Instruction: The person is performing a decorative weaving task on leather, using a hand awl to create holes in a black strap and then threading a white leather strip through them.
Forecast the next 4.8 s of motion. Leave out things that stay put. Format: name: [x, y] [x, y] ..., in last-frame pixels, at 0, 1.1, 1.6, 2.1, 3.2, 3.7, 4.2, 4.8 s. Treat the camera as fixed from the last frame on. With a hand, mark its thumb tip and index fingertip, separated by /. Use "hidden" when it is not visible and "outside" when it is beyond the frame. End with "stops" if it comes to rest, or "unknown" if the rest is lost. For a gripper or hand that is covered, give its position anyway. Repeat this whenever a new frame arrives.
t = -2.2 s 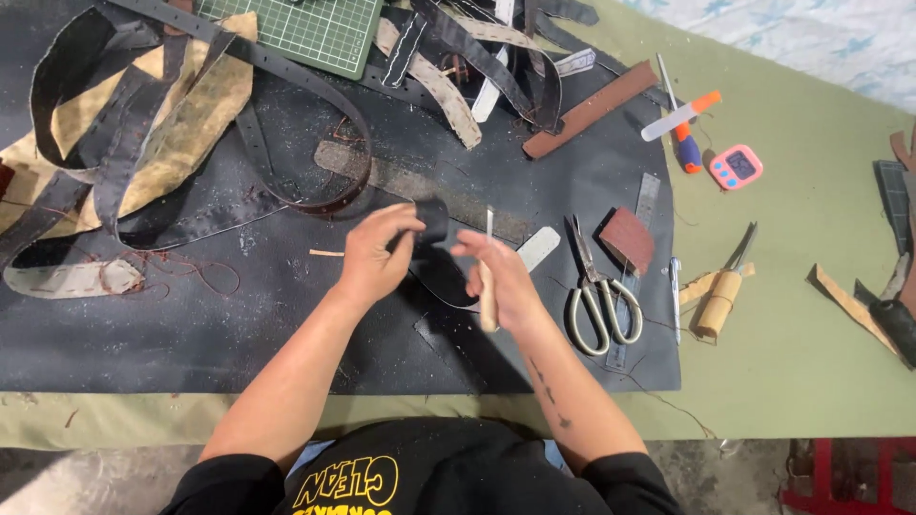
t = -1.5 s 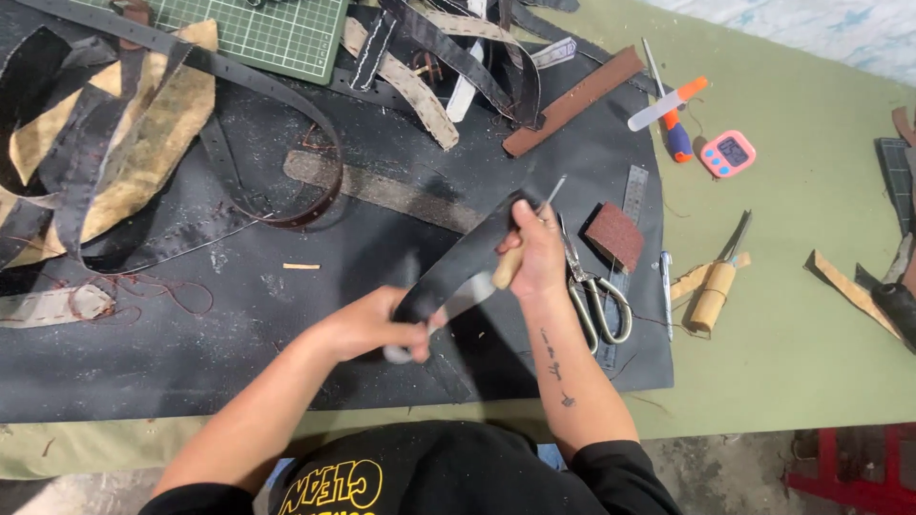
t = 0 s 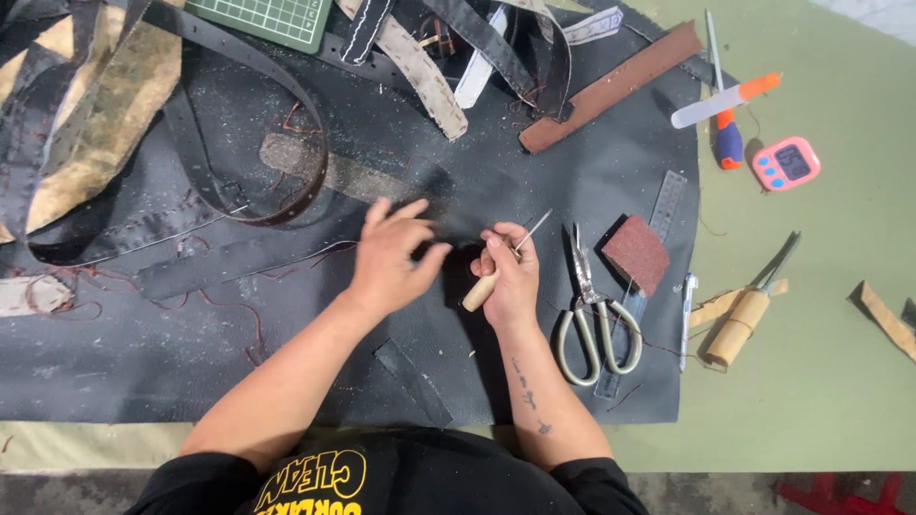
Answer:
black leather strap with white backing: [351, 236] [305, 233] [305, 229] [307, 226] [310, 226] [312, 226] [324, 241] [347, 243]
hand awl with wooden handle: [501, 266] [445, 267] [431, 272] [435, 271] [442, 275] [445, 275] [450, 276] [464, 268]
left hand: [447, 244]/[432, 242] [409, 226]/[405, 210] [409, 230]/[408, 209] [410, 235]/[414, 213] [413, 236]/[422, 224] [427, 237]/[433, 228] [438, 235]/[442, 235] [390, 247]/[395, 227]
right hand: [489, 241]/[503, 236] [432, 282]/[439, 252] [431, 283]/[427, 251] [435, 282]/[430, 251] [441, 283]/[433, 254] [444, 282]/[439, 254] [448, 283]/[443, 254] [462, 278]/[458, 253]

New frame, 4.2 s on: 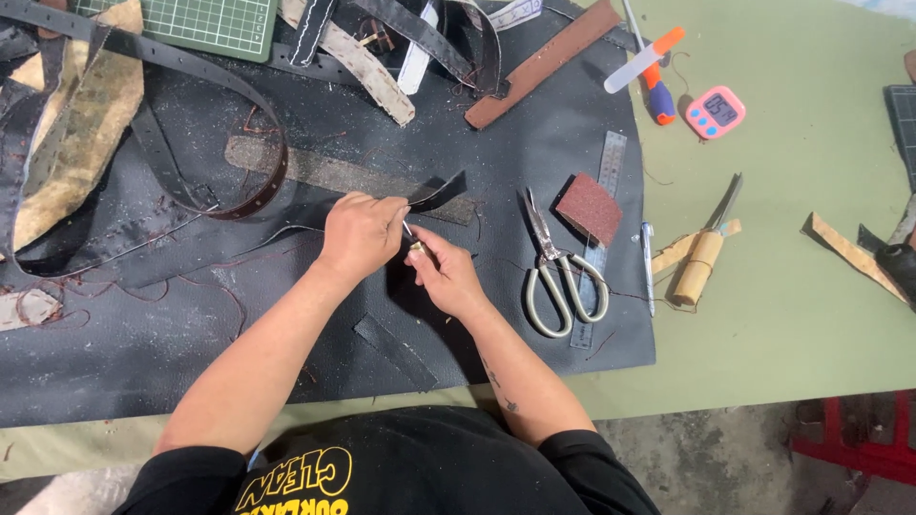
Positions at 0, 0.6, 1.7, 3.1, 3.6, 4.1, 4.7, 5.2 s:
black leather strap with white backing: [293, 225] [314, 223] [281, 226] [315, 268] [326, 268] [312, 271] [312, 268] [305, 266]
left hand: [399, 208]/[404, 209] [355, 224]/[357, 204] [398, 224]/[397, 228] unknown

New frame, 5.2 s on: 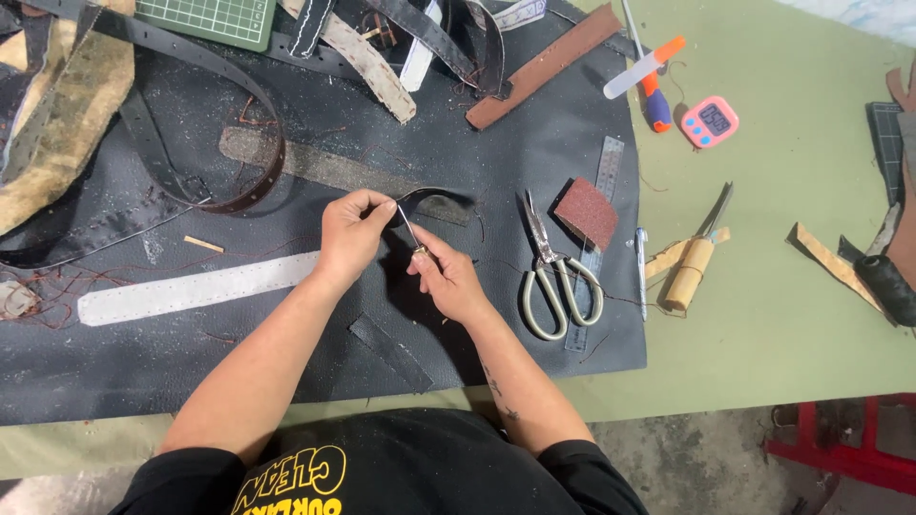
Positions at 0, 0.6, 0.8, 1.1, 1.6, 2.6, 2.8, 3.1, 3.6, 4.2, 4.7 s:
black leather strap with white backing: [303, 266] [304, 266] [302, 267] [300, 268] [304, 268] [286, 259] [285, 260] [291, 263] [382, 293] [363, 312] [353, 320]
hand awl with wooden handle: [419, 249] [431, 257] [430, 257] [428, 260] [422, 259] [415, 260] [415, 261] [419, 259] [431, 257] [438, 259] [596, 277]
long dark red thread: hidden hidden hidden hidden hidden hidden hidden hidden [508, 279] [485, 274] [474, 227]
left hand: [389, 203]/[395, 205] [394, 207]/[400, 208] [393, 213]/[401, 215] [391, 215]/[401, 217] [383, 202]/[393, 200] [386, 214]/[391, 215] [387, 215]/[393, 216] [393, 220]/[402, 222] [395, 274]/[412, 275] [411, 237]/[418, 233] [353, 218]/[361, 216]
right hand: [420, 256]/[411, 227] [435, 261]/[419, 240] [432, 263]/[416, 243] [424, 266]/[418, 242] [419, 265]/[413, 243] [418, 265]/[405, 246] [418, 265]/[405, 246] [421, 263]/[408, 246] [434, 260]/[421, 245] [440, 260]/[428, 247] [609, 255]/[598, 239]

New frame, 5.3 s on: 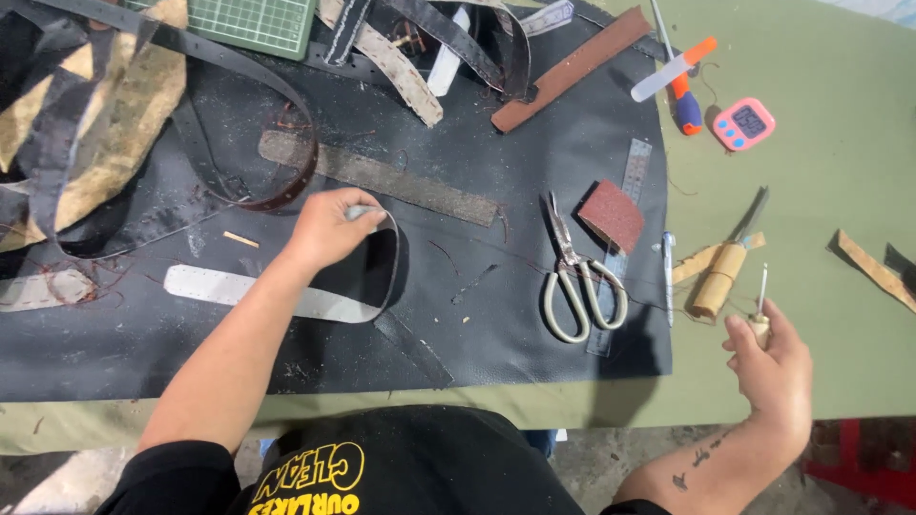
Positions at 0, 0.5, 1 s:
black leather strap with white backing: [372, 312] [350, 305] [361, 304]
hand awl with wooden handle: [759, 323] [746, 263] [489, 210]
long dark red thread: [551, 272] [524, 265] [568, 285]
left hand: [380, 211]/[379, 213] [359, 194]/[356, 198] [402, 207]/[401, 209]
right hand: [732, 319]/[762, 300] [707, 267]/[751, 245] [449, 238]/[502, 167]

